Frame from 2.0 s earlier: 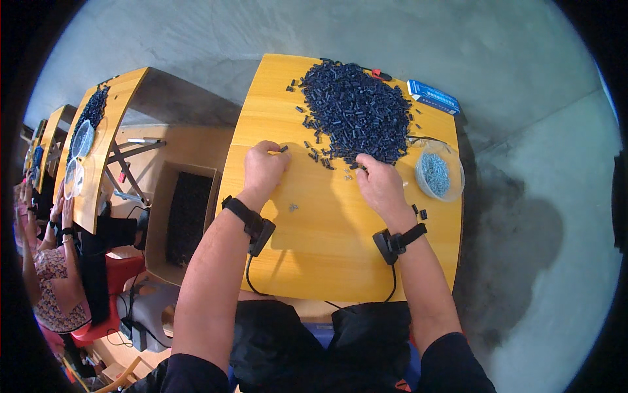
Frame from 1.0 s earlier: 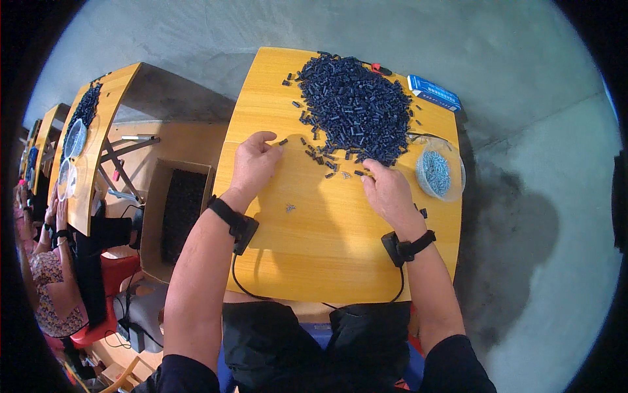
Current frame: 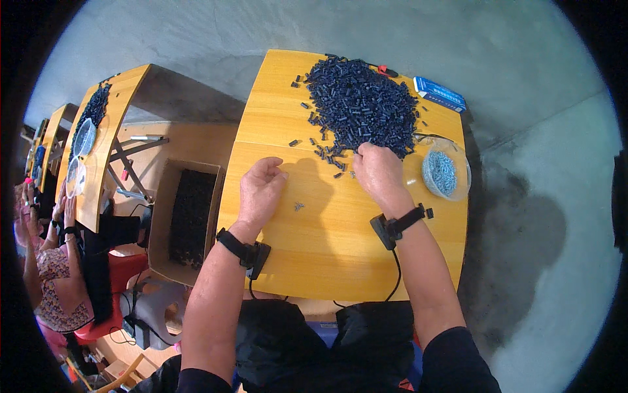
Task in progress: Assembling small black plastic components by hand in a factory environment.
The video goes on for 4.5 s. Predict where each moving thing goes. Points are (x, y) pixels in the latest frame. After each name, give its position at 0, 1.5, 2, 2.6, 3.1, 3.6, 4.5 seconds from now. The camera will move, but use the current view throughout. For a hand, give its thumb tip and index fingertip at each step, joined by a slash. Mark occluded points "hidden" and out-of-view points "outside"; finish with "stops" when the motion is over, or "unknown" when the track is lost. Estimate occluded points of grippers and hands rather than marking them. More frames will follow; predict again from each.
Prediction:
black plastic tubular housing: hidden (323, 237) (311, 242) (311, 240) (332, 244) (343, 263) (346, 308)
tiny metal spring: (355, 174) (355, 174) (355, 174) (355, 174) (370, 200) (376, 249) (357, 325)
left hand: (284, 175)/(281, 164) (314, 240)/(321, 232) (302, 244)/(310, 238) (306, 244)/(311, 238) (325, 248)/(332, 236) (334, 269)/(343, 255) (339, 314)/(346, 299)
right hand: (357, 157)/(365, 161) (367, 205)/(368, 201) (364, 181)/(366, 176) (364, 176)/(368, 177) (376, 200)/(371, 200) (384, 247)/(375, 248) (369, 322)/(363, 322)

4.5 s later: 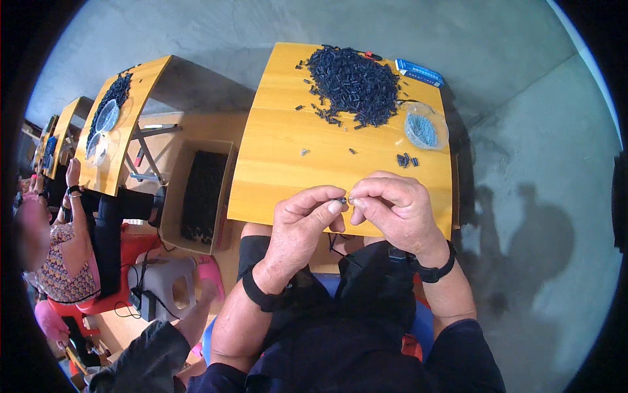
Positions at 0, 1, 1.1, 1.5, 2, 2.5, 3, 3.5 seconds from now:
black plastic tubular housing: (341, 200) (341, 205) (340, 205) (341, 208) (340, 208) (339, 212) stops
tiny metal spring: (350, 200) (346, 205) (346, 205) (347, 207) (347, 207) (344, 212) (346, 210) hidden
left hand: (336, 205)/(341, 193) (337, 210)/(342, 200) (339, 212)/(343, 201) (340, 216)/(344, 203) (337, 215)/(342, 204) (340, 218)/(343, 211) (340, 218)/(341, 206) (338, 219)/(343, 215)
right hand: (360, 202)/(355, 199) (355, 204)/(351, 202) (355, 204)/(352, 202) (357, 210)/(352, 205) (355, 211)/(348, 205) (354, 211)/(348, 207) (355, 209)/(350, 209) (350, 216)/(345, 213)

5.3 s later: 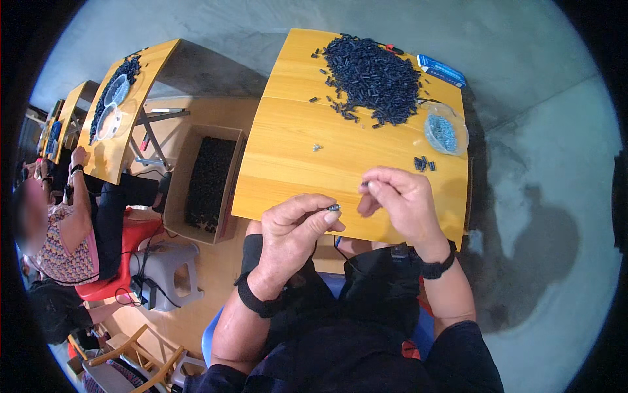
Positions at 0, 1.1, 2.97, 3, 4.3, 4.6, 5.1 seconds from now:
black plastic tubular housing: (334, 207) (343, 216) (345, 219) (345, 219) (362, 231) stops
small black plastic plug: (365, 184) (355, 216) (351, 217) (351, 217) (371, 229) stops
left hand: (333, 214)/(333, 204) (341, 224)/(343, 214) (344, 225)/(346, 220) (344, 225)/(346, 220) (363, 238)/(366, 229) stops
right hand: (370, 183)/(365, 183) (365, 212)/(358, 211) (359, 218)/(356, 217) (359, 218)/(356, 217) (388, 224)/(355, 230) (384, 226)/(348, 230) (380, 229)/(341, 228)

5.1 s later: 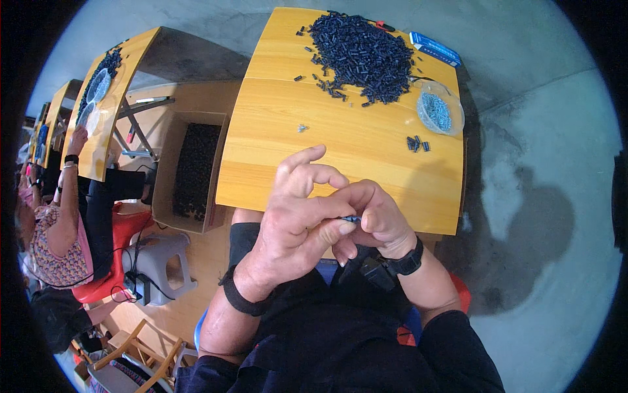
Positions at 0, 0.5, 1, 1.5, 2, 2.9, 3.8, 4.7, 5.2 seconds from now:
black plastic tubular housing: (349, 219) (355, 225) (353, 224) (359, 229) (357, 229) (348, 211) stops
left hand: (351, 228)/(352, 214) (352, 232)/(358, 218) (355, 233)/(357, 222) (361, 239)/(365, 227) (361, 239)/(368, 228) (352, 219)/(357, 204) (350, 217)/(349, 195) (345, 215)/(347, 203) (351, 217)/(353, 201)
right hand: (370, 217)/(327, 216) (381, 222)/(335, 225) (376, 223)/(332, 225) (378, 232)/(341, 233) (361, 226)/(333, 241) (367, 193)/(340, 237) (362, 191)/(329, 223) (361, 184)/(321, 207) (366, 193)/(323, 211)

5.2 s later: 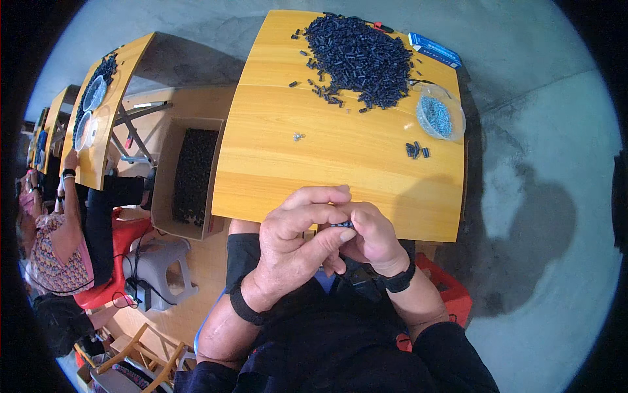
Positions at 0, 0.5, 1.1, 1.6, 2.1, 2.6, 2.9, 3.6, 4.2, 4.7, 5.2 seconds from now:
black plastic tubular housing: (342, 225) (343, 226) (344, 245) (347, 243) (339, 234) (347, 223) (333, 212) (348, 243) (353, 254) stops
left hand: (346, 234)/(347, 218) (343, 235)/(350, 223) (342, 255)/(352, 248) (347, 248)/(360, 241) (341, 243)/(352, 234) (348, 229)/(351, 220) (333, 214)/(335, 206) (353, 257)/(353, 246) (356, 268)/(355, 258) (351, 261)/(356, 254) (352, 260)/(354, 252)
right hand: (361, 209)/(317, 226) (367, 208)/(326, 238) (363, 240)/(335, 259) (356, 241)/(327, 251) (348, 229)/(311, 222) (362, 199)/(328, 239) (360, 197)/(337, 215) (357, 246)/(357, 239) (366, 258)/(366, 249) (362, 254)/(361, 249) (362, 255)/(360, 249)

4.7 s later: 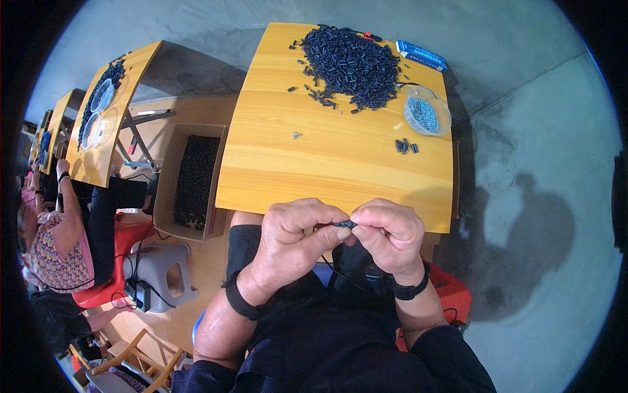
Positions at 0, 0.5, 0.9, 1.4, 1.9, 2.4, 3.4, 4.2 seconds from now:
black plastic tubular housing: (344, 224) (344, 223) (336, 215) (352, 219) (355, 224) (349, 225) (348, 251) (342, 238)
left hand: (345, 232)/(349, 225) (346, 231)/(347, 224) (341, 225)/(340, 218) (352, 225)/(358, 215) (351, 230)/(359, 220) (349, 236)/(355, 218) (348, 254)/(356, 247) (341, 243)/(345, 234)
right hand: (355, 227)/(353, 219) (355, 228)/(353, 220) (348, 218)/(345, 215) (382, 216)/(342, 220) (377, 221)/(336, 227) (367, 220)/(331, 226) (371, 249)/(327, 250) (364, 220)/(324, 237)

